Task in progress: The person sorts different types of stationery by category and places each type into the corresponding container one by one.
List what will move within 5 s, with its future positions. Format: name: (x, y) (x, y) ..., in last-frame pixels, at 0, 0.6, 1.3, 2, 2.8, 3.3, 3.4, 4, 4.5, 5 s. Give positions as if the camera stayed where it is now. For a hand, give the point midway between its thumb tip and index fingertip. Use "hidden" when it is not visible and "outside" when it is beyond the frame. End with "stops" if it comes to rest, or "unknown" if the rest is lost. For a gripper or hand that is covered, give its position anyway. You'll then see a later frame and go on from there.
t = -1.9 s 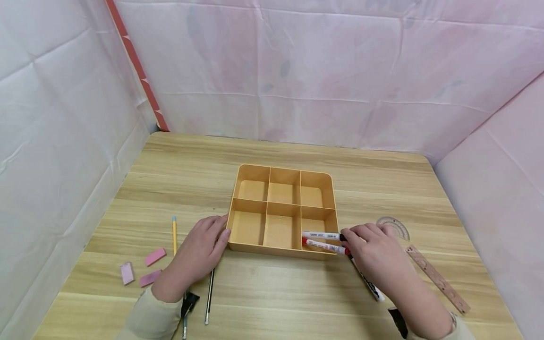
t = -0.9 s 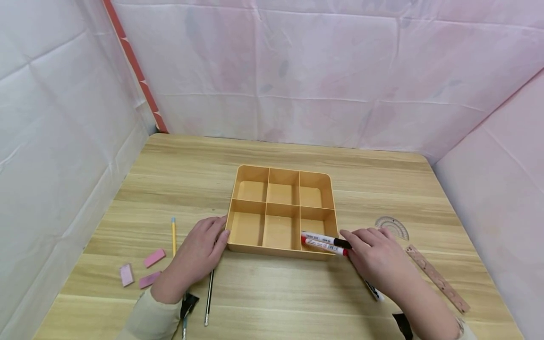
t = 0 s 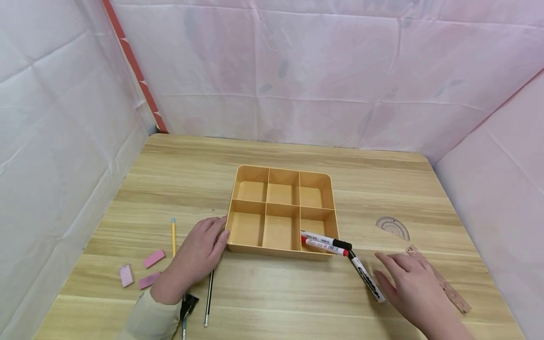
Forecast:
white marker with black cap and bold lettering: (366, 276) (366, 276) (366, 276) (365, 272) (370, 269) (374, 253) (374, 250) (364, 236) (365, 228) (365, 223)
right hand: (387, 267) (391, 285) (391, 298) (385, 297) (397, 295) (407, 278) (407, 274) (398, 256) (403, 246) (404, 240)

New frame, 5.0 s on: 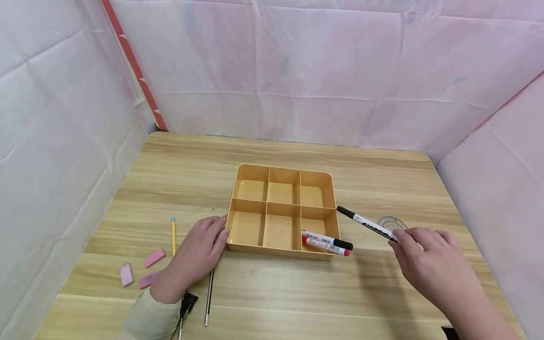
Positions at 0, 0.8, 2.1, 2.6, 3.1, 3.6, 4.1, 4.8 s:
white marker with black cap and bold lettering: (367, 224) (335, 227) (324, 228) stops
right hand: (407, 240) (372, 238) (353, 234) (348, 234) (350, 233) (358, 235) (373, 239) (409, 246)

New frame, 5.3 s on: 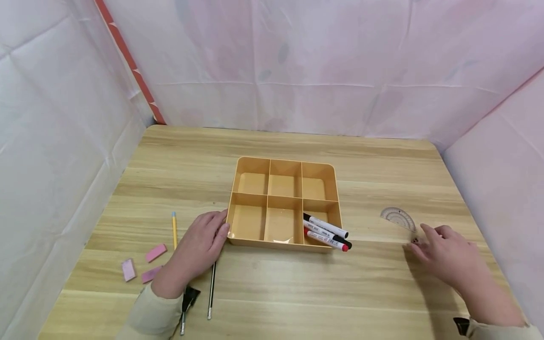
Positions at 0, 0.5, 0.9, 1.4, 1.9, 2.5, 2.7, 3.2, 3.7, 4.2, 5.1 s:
translucent pink ruler: (441, 267) (441, 267) (441, 267) (441, 267) (441, 267) (439, 271) (437, 270) (437, 271) (433, 269) (426, 270) (414, 264)
right hand: (427, 240) (435, 256) (440, 257) (441, 257) (445, 266) (452, 280) (451, 279) (452, 278) (449, 273) (445, 271) (436, 268)

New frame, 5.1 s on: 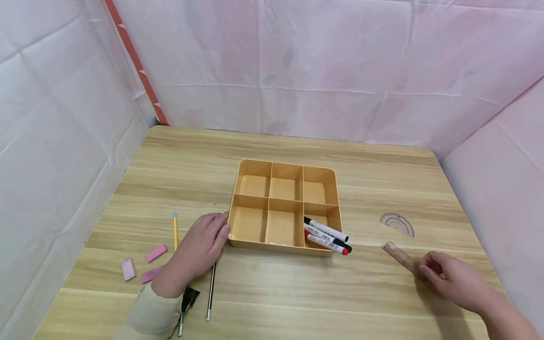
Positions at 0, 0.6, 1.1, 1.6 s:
translucent pink ruler: (414, 267) (405, 254) (402, 240) (394, 221)
right hand: (434, 273) (424, 262) (418, 246) (413, 226)

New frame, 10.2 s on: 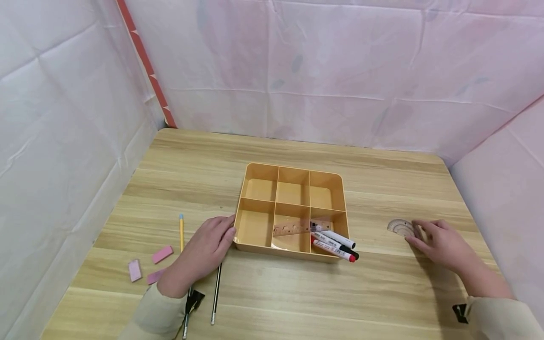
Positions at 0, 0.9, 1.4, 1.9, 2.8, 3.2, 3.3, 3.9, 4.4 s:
clear plastic protractor: (405, 230) (403, 229) (403, 229) (402, 229) (401, 222) (393, 217) (391, 216) (377, 213) (370, 214)
right hand: (423, 235) (422, 240) (424, 239) (425, 239) (424, 234) (418, 229) (416, 229) (402, 227) (396, 229)

